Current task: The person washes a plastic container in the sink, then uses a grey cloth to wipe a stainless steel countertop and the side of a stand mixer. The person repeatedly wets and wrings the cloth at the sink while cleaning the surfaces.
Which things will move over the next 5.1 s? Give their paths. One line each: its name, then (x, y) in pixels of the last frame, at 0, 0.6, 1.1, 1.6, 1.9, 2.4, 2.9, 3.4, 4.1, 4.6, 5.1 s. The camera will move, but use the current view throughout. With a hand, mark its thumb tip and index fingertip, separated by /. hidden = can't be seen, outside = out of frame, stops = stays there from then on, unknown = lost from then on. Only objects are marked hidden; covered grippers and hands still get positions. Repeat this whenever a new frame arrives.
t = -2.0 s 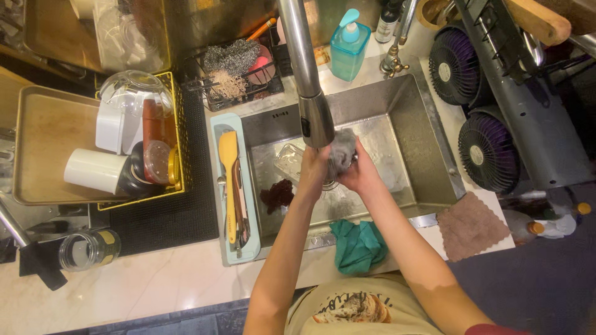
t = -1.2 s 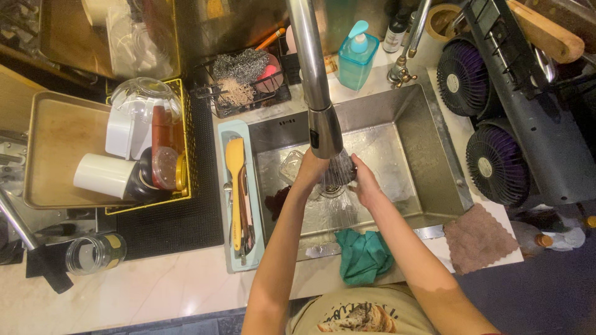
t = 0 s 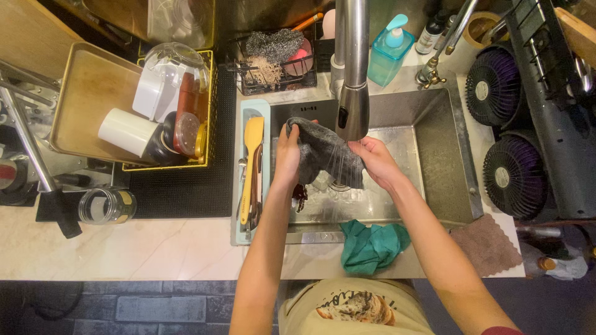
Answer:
grey cloth: (326, 154) (354, 164) (345, 146) (352, 171) (357, 168) (352, 153) (334, 159) (368, 138) (339, 150) (348, 156) (342, 159)
left hand: (294, 124)/(306, 120) (356, 154)/(350, 134) (350, 133)/(332, 117) (352, 139)/(349, 148) (357, 148)/(353, 154) (355, 150)/(350, 135) (339, 151)/(335, 139) (359, 156)/(353, 143) (343, 143)/(346, 136) (320, 146)/(328, 147) (338, 133)/(354, 135)
right hand: (350, 144)/(343, 143) (348, 137)/(345, 128) (375, 154)/(367, 159) (352, 155)/(343, 154) (356, 153)/(347, 152) (372, 164)/(379, 150) (344, 144)/(340, 140) (396, 117)/(390, 117) (341, 157)/(337, 149) (346, 130)/(344, 139) (350, 129)/(353, 119)

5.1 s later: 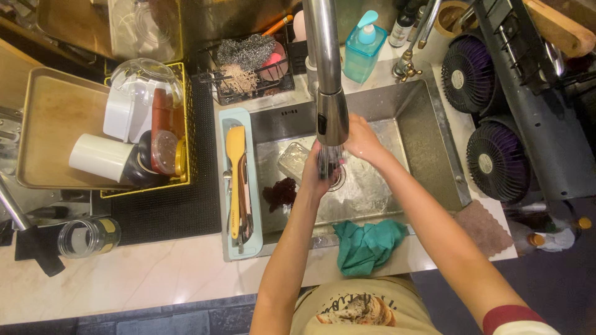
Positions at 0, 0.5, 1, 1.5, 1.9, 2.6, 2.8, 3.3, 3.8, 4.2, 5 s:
grey cloth: (327, 163) (328, 162) (344, 160) (336, 182) (339, 191) (373, 240) (465, 332) outside outside outside outside
left hand: (320, 136)/(337, 137) (320, 147)/(338, 137) (341, 160)/(352, 154) (346, 191)/(342, 186) (344, 199)/(337, 179) (374, 272)/(384, 221) outside/(470, 325) outside outside outside outside
right hand: (333, 131)/(334, 120) (339, 93)/(336, 99) (353, 124)/(320, 137) (321, 160)/(315, 155) (344, 171)/(338, 167) (370, 235)/(381, 216) (489, 330)/(503, 316) outside outside outside outside

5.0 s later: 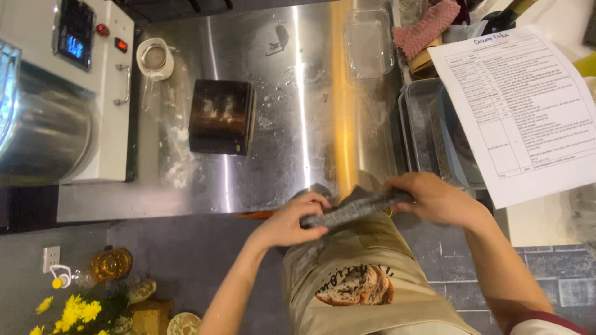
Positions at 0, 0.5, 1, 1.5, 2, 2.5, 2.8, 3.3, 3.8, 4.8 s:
grey cloth: (356, 208) (333, 130) (333, 163) (333, 163) (347, 154) (353, 175) (359, 131) (325, 156) (306, 45) (319, 128)
left hand: (324, 227)/(320, 216) (292, 171)/(291, 157) (295, 168)/(295, 159) (335, 175)/(335, 153) (348, 162)/(350, 142) (352, 186)/(352, 165) (359, 148)/(363, 128) (321, 173)/(323, 157) (305, 53)/(304, 39) (321, 144)/(317, 126)
right hand: (392, 208)/(384, 191) (381, 169)/(369, 155) (382, 170)/(377, 156) (338, 165)/(346, 145) (352, 153)/(360, 133) (355, 179)/(366, 158) (365, 133)/(378, 112) (327, 165)/(338, 145) (308, 49)/(320, 29) (323, 135)/(335, 115)

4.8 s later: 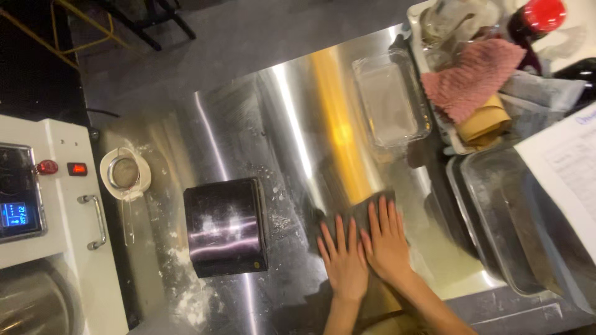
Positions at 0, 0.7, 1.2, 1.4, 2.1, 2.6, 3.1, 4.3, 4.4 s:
grey cloth: (354, 221) (371, 237) (380, 207) (378, 200) (396, 40) (296, 93) (353, 202) (244, 96) (240, 101)
clear rectangular plastic container: (391, 100) (387, 89) (387, 91) (385, 80) (371, 62) (389, 95) (389, 93) (388, 110) (388, 110)
left hand: (361, 242)/(351, 219) (417, 265)/(427, 242) (436, 208)/(445, 185) (436, 198)/(443, 174) (388, 51)/(388, 31) (320, 67)/(306, 51) (383, 196)/(369, 173) (255, 72)/(233, 60) (243, 69)/(221, 64)
right hand: (362, 232)/(372, 203) (362, 123)/(411, 65) (368, 115)/(416, 64) (366, 107)/(415, 53) (359, 92)/(405, 19) (374, 120)/(418, 68) (377, 126)/(416, 78) (386, 235)/(385, 218) (387, 233)/(386, 217)

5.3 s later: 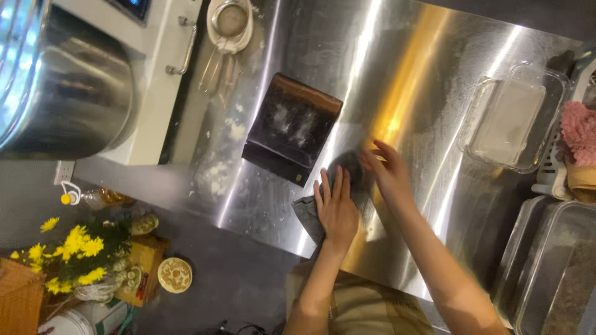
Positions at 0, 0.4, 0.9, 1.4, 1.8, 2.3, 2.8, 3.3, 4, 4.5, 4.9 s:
grey cloth: (326, 203) (303, 237) (339, 133) (352, 7) (367, 192) (361, 12) (304, 82) (264, 207) outside (309, 110) (407, 224)
black digital kitchen scale: (292, 128) (290, 128) (417, 171) (416, 216) (416, 244) (412, 187) (415, 102) (409, 89) stops
left hand: (348, 199)/(344, 171) (319, 249)/(326, 225) (331, 147)/(352, 130) (354, 16)/outside (388, 184)/(397, 159) (375, 6)/outside (316, 84)/(303, 62) (271, 217)/(265, 196) outside (320, 120)/(316, 95) (409, 244)/(414, 234)
right hand: (368, 153)/(373, 138) (310, 128)/(321, 135) (450, 195)/(447, 189) unknown

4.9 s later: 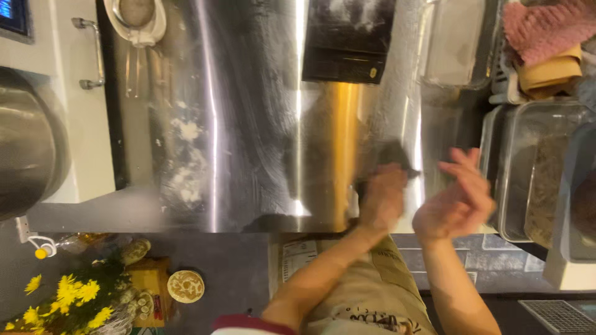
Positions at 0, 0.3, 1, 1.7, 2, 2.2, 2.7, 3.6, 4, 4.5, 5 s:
grey cloth: (386, 172) (389, 203) (257, 220) (37, 221) (99, 223) (59, 209) (46, 213) (269, 194) (254, 63) outside outside
left hand: (393, 191)/(395, 179) (380, 216)/(396, 199) (252, 236)/(263, 218) (54, 247)/(43, 218) (111, 220)/(84, 203) (78, 217)/(58, 197) (68, 224)/(55, 202) (267, 212)/(267, 187) (269, 78)/(245, 51) outside outside
right hand: (456, 205)/(456, 178) (445, 210)/(444, 185) (407, 209)/(408, 197) (300, 237)/(299, 231) (242, 246)/(240, 238) (224, 245)/(221, 236) (228, 254)/(229, 242) (329, 269)/(331, 259) (365, 224)/(369, 212) (346, 155)/(361, 137) (349, 153)/(362, 137)

